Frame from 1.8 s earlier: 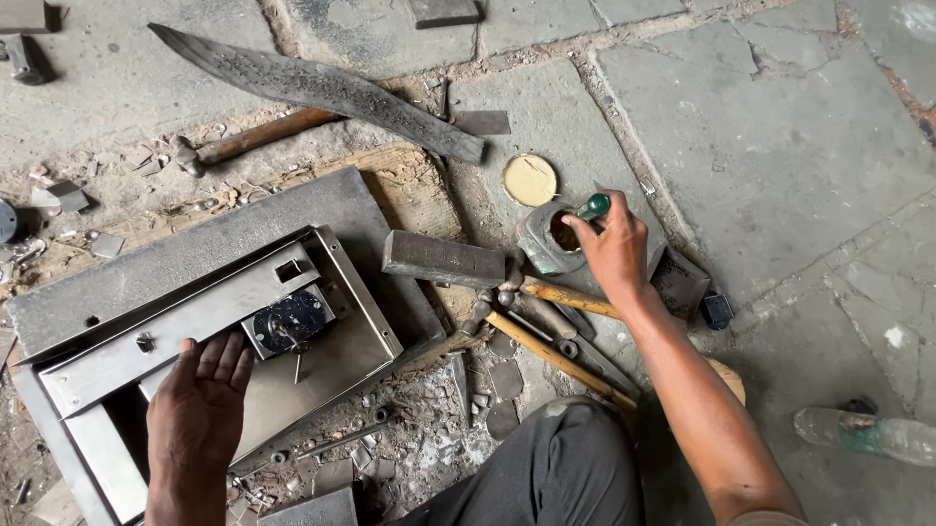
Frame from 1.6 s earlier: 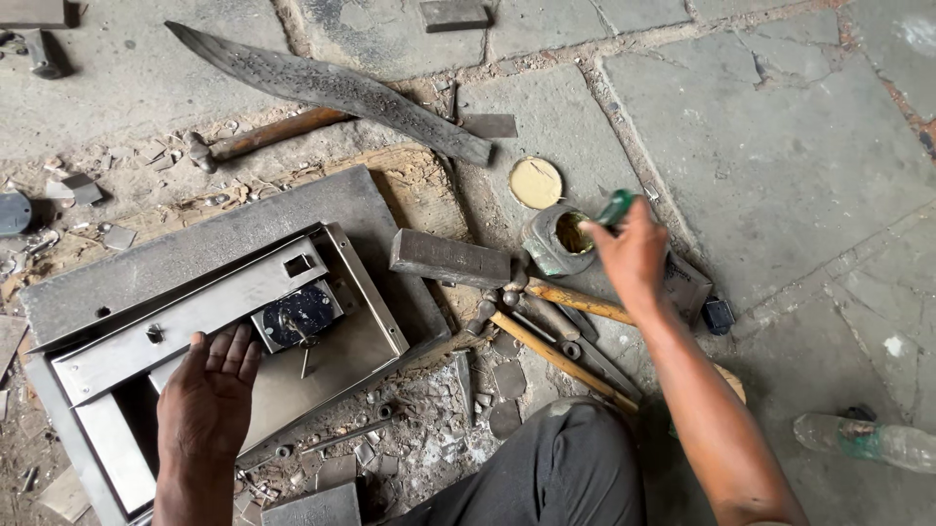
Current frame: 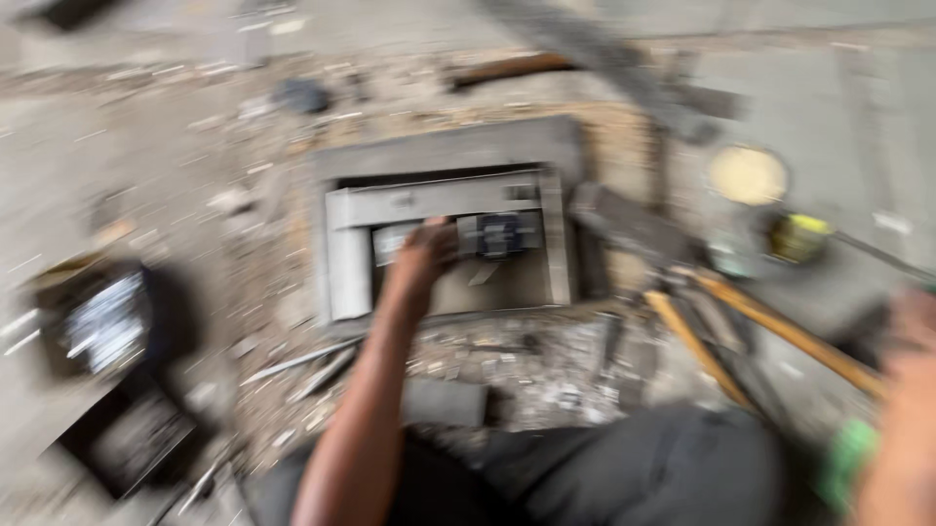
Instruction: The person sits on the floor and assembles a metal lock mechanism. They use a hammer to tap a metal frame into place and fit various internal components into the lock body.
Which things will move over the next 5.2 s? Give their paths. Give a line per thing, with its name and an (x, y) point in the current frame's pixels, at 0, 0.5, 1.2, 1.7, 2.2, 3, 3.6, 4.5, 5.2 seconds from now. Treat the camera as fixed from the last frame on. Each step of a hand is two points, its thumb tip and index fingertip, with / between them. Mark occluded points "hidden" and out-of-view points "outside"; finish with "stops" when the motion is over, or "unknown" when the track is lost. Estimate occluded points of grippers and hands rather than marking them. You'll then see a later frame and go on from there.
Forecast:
green-handled screwdriver: (886, 256) (933, 307) outside (930, 322) outside (921, 331) (861, 318) stops
L-shaped steel bolt plate with two pins: (431, 200) (442, 200) (444, 186) (448, 181) (448, 182) (452, 179) (452, 182) (476, 173) (486, 154)
left hand: (441, 223)/(448, 224) (426, 210)/(447, 226) (438, 196)/(451, 203) (442, 191)/(455, 199) (440, 193)/(452, 200) (444, 189)/(457, 195) (442, 194)/(453, 204) (465, 187)/(481, 198) (461, 182)/(463, 196)

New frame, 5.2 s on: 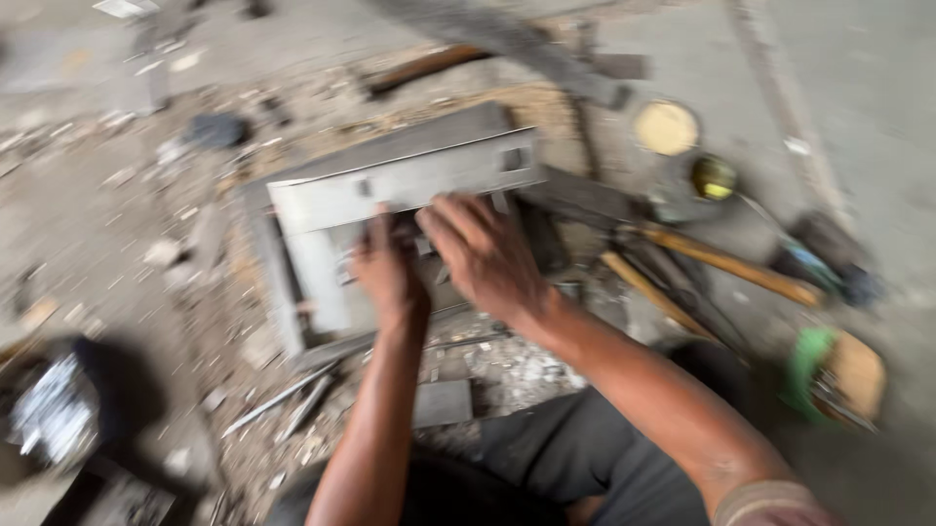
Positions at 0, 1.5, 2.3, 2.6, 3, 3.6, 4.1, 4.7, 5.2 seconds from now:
L-shaped steel bolt plate with two pins: (398, 180) (410, 206) (396, 211) (396, 213) (396, 212) (390, 207) (396, 208) stops
left hand: (381, 212)/(387, 227) (433, 208)/(405, 197) (421, 214)/(395, 200) (424, 218)/(401, 204) (425, 218)/(401, 205) (418, 210)/(392, 200) (421, 212)/(397, 201) stops
right hand: (458, 235)/(442, 213) (629, 368)/(598, 359) (579, 376)/(561, 367) (567, 370)/(551, 364) (588, 383)/(590, 389) (596, 382)/(588, 384) (589, 372)/(584, 379) (592, 390)/(588, 390) (600, 396)/(593, 405)

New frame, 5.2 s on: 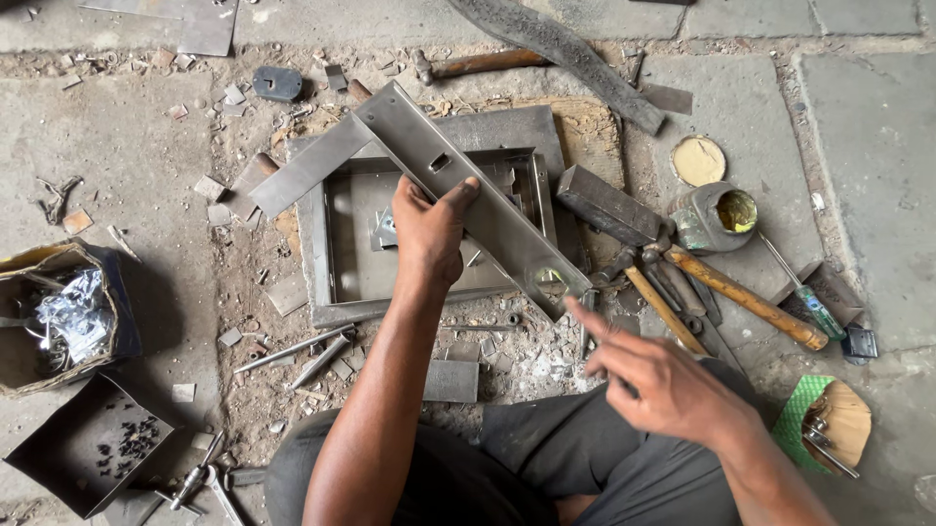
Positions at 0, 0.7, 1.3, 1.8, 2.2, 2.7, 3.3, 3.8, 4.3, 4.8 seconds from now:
L-shaped steel bolt plate with two pins: (448, 174) (397, 160) (408, 147) (418, 161) (421, 163) (432, 163) (437, 162) (439, 162) (416, 168) (480, 174)
left hand: (471, 180)/(449, 168) (417, 151)/(385, 133) (431, 140)/(360, 122) (445, 145)/(375, 151) (447, 147)/(384, 155) (465, 147)/(397, 152) (472, 150)/(398, 157) (473, 150)/(397, 156) (452, 148)/(367, 168) (531, 190)/(445, 151)
right hand: (616, 375)/(610, 381) (754, 276)/(758, 223) (764, 237)/(753, 198) (665, 339)/(690, 254) (558, 313)/(634, 222) (529, 290)/(608, 216) (538, 282)/(614, 223) (552, 277)/(629, 224) (666, 296)/(753, 242) (786, 249)/(786, 177)

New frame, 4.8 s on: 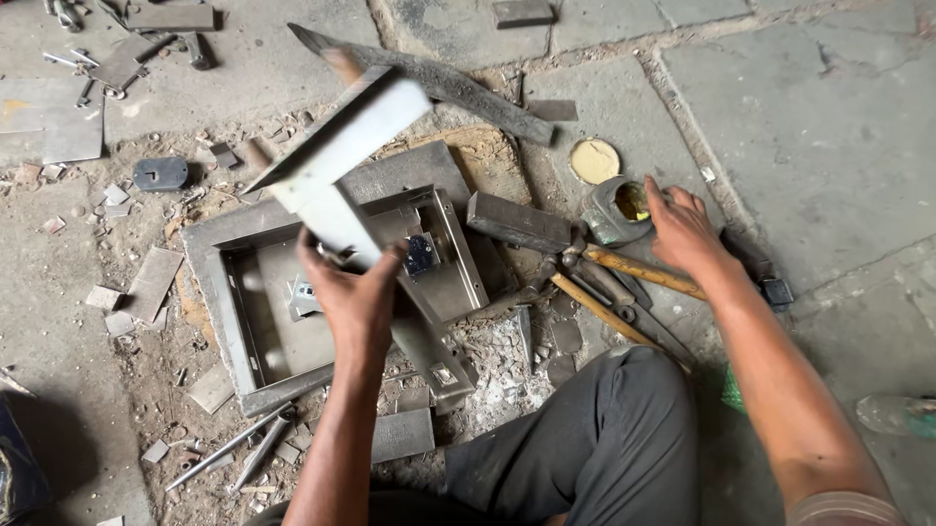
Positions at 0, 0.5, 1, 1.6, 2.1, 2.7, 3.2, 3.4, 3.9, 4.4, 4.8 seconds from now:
L-shaped steel bolt plate with two pins: (348, 241) (391, 240) (450, 257) (463, 259) (441, 257) (441, 262) (448, 260) (454, 264) (454, 260) (403, 229) (412, 229)
left hand: (400, 247)/(310, 225) (439, 269)/(366, 212) (482, 298)/(416, 223) (489, 307)/(428, 227) (479, 298)/(410, 225) (473, 298)/(419, 223) (480, 298)/(415, 229) (487, 303)/(423, 228) (486, 303)/(429, 228) (410, 243)/(417, 217) (419, 248)/(422, 214)
right hand: (671, 239)/(654, 176) (652, 232)/(659, 162) (506, 296)/(480, 219) (515, 265)/(466, 234) (646, 230)/(643, 166) (673, 224)/(639, 182) (616, 286)/(598, 208) (535, 314)/(513, 229) (524, 312)/(488, 235) (556, 420)/(538, 307) (512, 398)/(488, 318)

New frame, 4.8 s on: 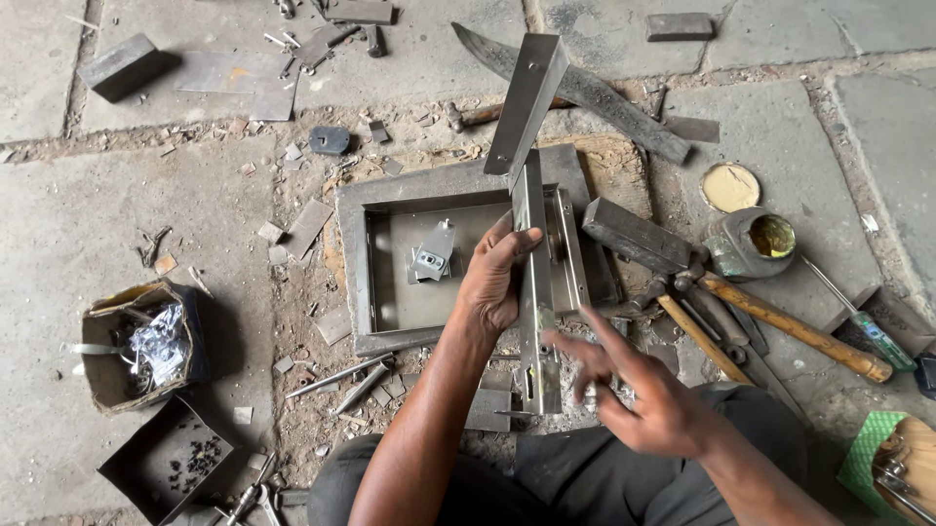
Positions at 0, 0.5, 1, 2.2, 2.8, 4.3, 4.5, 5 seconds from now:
L-shaped steel bolt plate with two pins: (531, 216) (501, 206) (491, 222) (483, 217) stops
left hand: (536, 233)/(541, 204) (509, 215)/(519, 214) (466, 212)/(523, 198) (515, 237)/(443, 193) stops
right hand: (599, 391)/(594, 306) (636, 402)/(638, 323) (806, 276)/(800, 200) (582, 401)/(545, 318) (583, 398)/(541, 320) (606, 389)/(567, 325) (601, 401)/(565, 337) (575, 350)/(500, 341)

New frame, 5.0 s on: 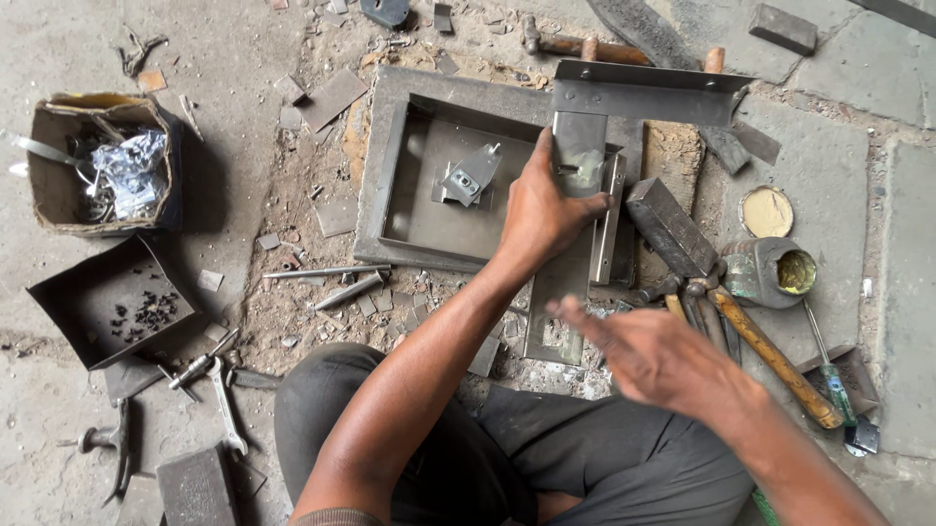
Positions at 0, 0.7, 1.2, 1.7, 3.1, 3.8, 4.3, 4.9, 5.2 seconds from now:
L-shaped steel bolt plate with two pins: (578, 167) (606, 143) (638, 151) (622, 197) (627, 200) (633, 201) (608, 188) (612, 191) (615, 194)
left hand: (606, 201)/(540, 128) (602, 184)/(596, 98) (600, 173)/(638, 139) (605, 218)/(676, 182) (612, 218)/(696, 178) (598, 192)/(705, 213) (595, 192)/(686, 174) (604, 216)/(685, 174) (587, 200)/(691, 191)
right hand: (623, 338)/(578, 308) (832, 326)/(848, 255) (840, 322)/(850, 260) (798, 312)/(783, 294) (779, 306)/(769, 272) (819, 339)/(810, 349) (801, 364)/(816, 334) (751, 312)/(752, 292) (791, 302)/(804, 302)

